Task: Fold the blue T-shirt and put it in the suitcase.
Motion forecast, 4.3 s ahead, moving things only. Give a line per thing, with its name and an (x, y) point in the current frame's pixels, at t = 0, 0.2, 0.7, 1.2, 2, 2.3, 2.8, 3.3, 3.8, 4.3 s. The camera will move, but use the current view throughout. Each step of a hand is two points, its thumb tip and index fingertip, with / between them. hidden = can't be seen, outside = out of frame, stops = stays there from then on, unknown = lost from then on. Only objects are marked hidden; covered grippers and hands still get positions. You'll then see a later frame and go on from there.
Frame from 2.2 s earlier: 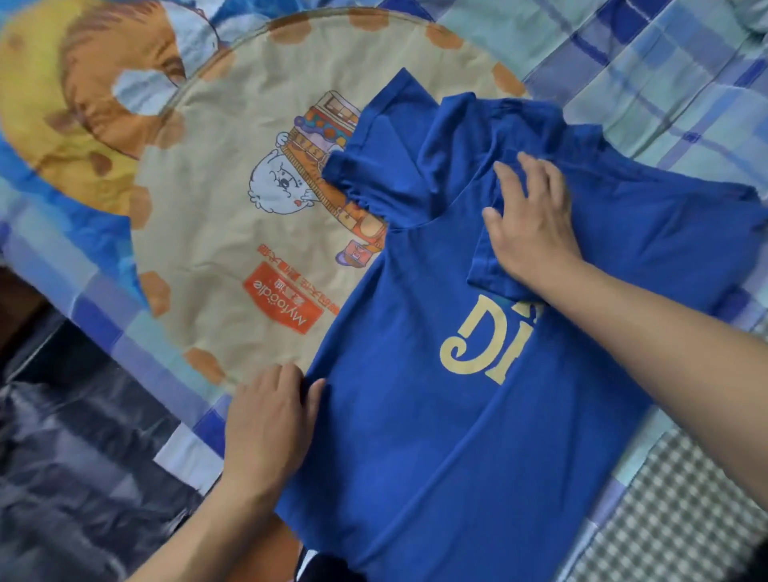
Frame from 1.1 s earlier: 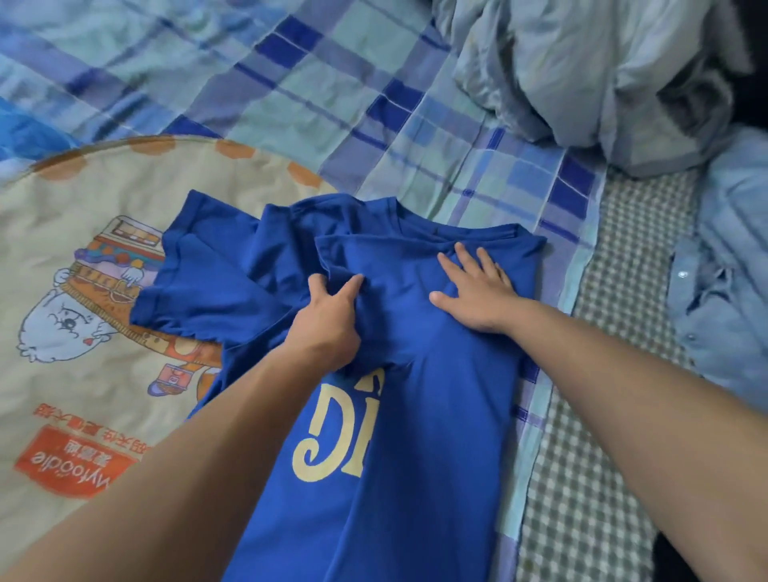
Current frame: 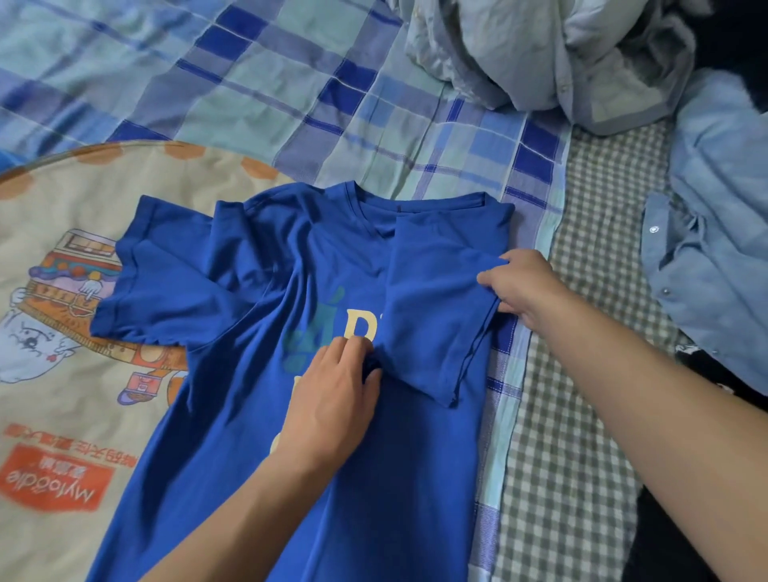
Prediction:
blue T-shirt: (360, 372) (354, 371) (339, 365) (332, 375) (297, 380) (259, 396) (259, 423) (239, 469) (360, 493) (362, 574)
left hand: (373, 367)/(369, 356) (353, 362)/(349, 370) (355, 357)/(361, 357) (268, 323)/(236, 305) (104, 350)/(87, 362) (65, 346)/(60, 357) outside outside outside outside
right hand: (486, 279)/(489, 280) (447, 227)/(454, 222) (401, 214)/(410, 215) (394, 243)/(399, 204) (167, 265)/(152, 244) (82, 243)/(70, 245) (60, 304)/(98, 240) (292, 219)/(272, 187) (468, 349)/(460, 357) (499, 244)/(495, 229)

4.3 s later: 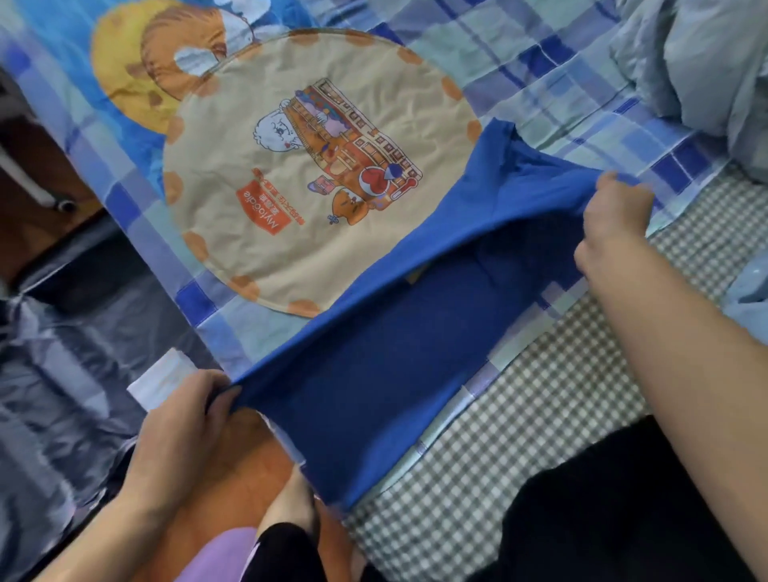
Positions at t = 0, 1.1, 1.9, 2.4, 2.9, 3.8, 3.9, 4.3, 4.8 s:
blue T-shirt: (420, 306) (443, 312) (438, 309) (426, 313) (440, 321) (480, 276) (485, 272) (499, 266) (487, 280)
left hand: (230, 393)/(227, 399) (299, 419)/(273, 401) (300, 435)/(306, 427) (360, 384)/(377, 360) (375, 396)/(377, 349) (512, 169)/(521, 170) (518, 154)/(525, 162) (541, 188)/(552, 174) (551, 242)/(553, 208)
right hand: (605, 176)/(607, 174) (601, 302)/(628, 273) (420, 408)/(437, 407) (409, 371)/(435, 343) (458, 362)/(475, 351) (622, 286)/(630, 302) (623, 287)/(631, 302) (619, 286)/(626, 295) (591, 306)/(587, 302)

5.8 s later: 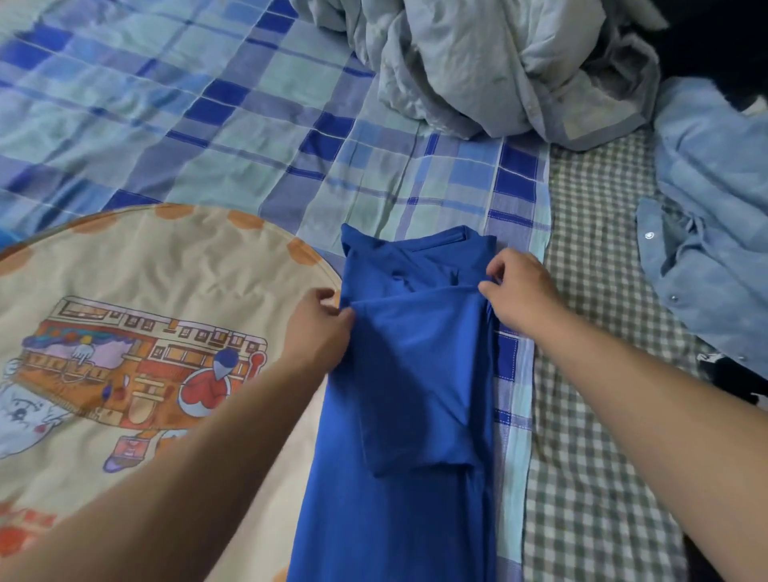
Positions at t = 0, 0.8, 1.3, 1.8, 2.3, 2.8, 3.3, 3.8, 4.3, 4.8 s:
blue T-shirt: (408, 438) (420, 410) (425, 492) (417, 514) (412, 581) (399, 580) outside outside outside outside
left hand: (350, 308)/(335, 294) (404, 234)/(389, 239) (336, 383)/(342, 363) (417, 380)/(428, 335) outside/(422, 540) outside outside outside outside outside
right hand: (480, 282)/(487, 273) (494, 259)/(500, 257) (506, 437)/(503, 401) (493, 384)/(488, 343) outside/(422, 518) outside outside outside outside outside

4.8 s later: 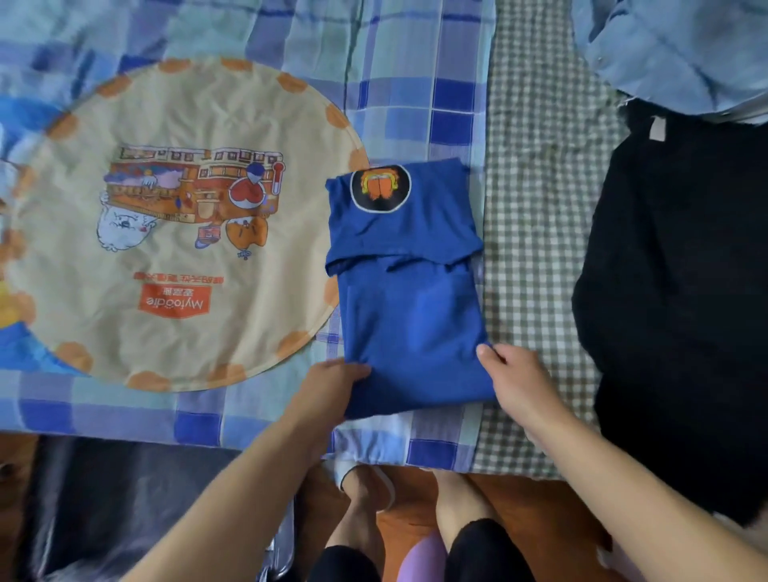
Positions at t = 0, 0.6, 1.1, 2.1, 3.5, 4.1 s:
blue T-shirt: (410, 288) (406, 298) (410, 298) (412, 271) (286, 565) (226, 454)
left hand: (376, 369)/(370, 377) (353, 321)/(344, 308) (393, 354)/(384, 311) (329, 233)/(320, 214) outside (217, 513)/(207, 508)
right hand: (481, 343)/(493, 373) (472, 312)/(469, 287) (466, 286)/(466, 276) (451, 215)/(454, 208) (266, 545)/(278, 533) (247, 452)/(251, 437)

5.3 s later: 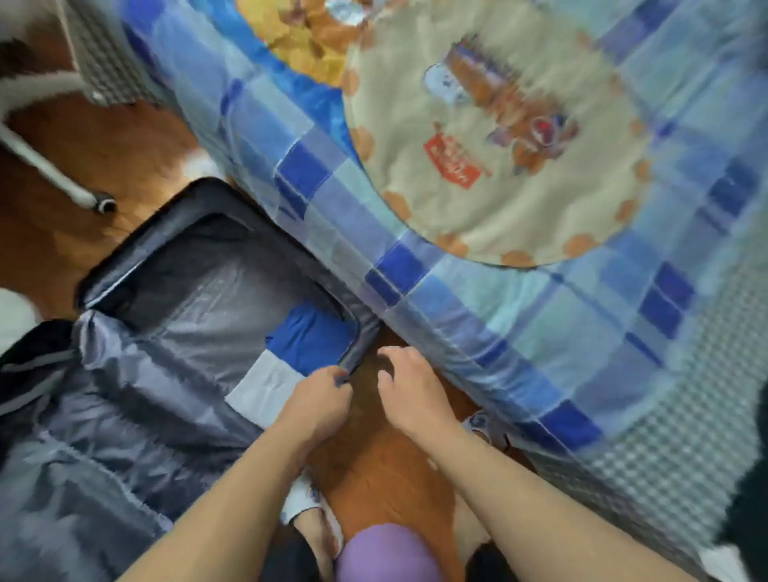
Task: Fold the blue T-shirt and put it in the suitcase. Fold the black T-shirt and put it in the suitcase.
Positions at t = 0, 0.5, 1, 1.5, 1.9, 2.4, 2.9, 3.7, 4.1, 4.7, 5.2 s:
black T-shirt: (750, 504) (750, 504) (750, 504) outside outside outside outside outside (591, 406) (627, 391) (519, 403)
left hand: (344, 384)/(348, 372) outside outside outside unknown
right hand: (384, 370)/(381, 352) outside outside outside unknown

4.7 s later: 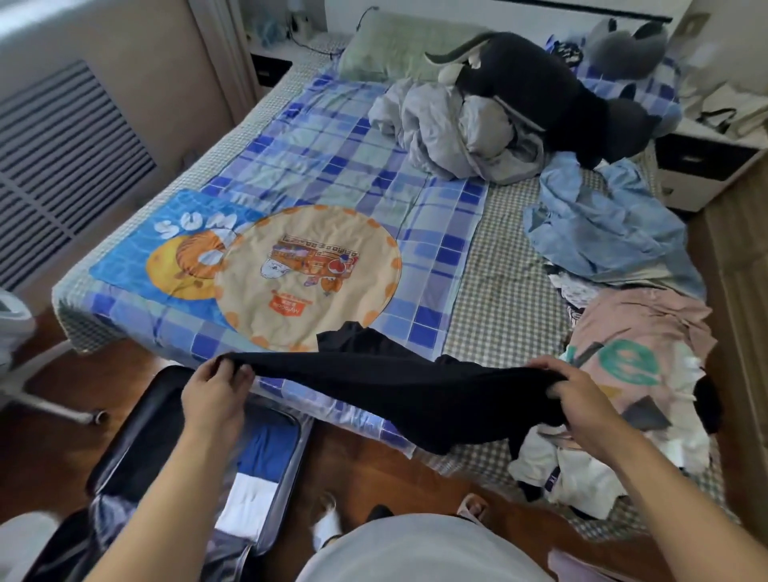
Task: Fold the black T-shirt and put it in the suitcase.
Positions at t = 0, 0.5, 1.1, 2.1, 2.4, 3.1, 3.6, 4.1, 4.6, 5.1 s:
black T-shirt: (414, 386) (397, 425) (424, 132) (389, 321) (393, 324) (390, 276) (363, 10) (355, 287) (361, 312) (366, 295)
left hand: (231, 364)/(232, 357) (249, 478)/(265, 472) outside (273, 401)/(269, 404) (253, 405)/(250, 407) (242, 237)/(245, 234) outside (242, 341)/(245, 342) (241, 396)/(239, 405) (395, 303)/(395, 297)
right hand: (548, 396)/(524, 375) (535, 492)/(554, 489) outside (504, 390)/(511, 387) (524, 408)/(531, 410) (545, 263)/(533, 261) outside (464, 340)/(474, 351) (475, 412)/(473, 417) (488, 286)/(482, 286)

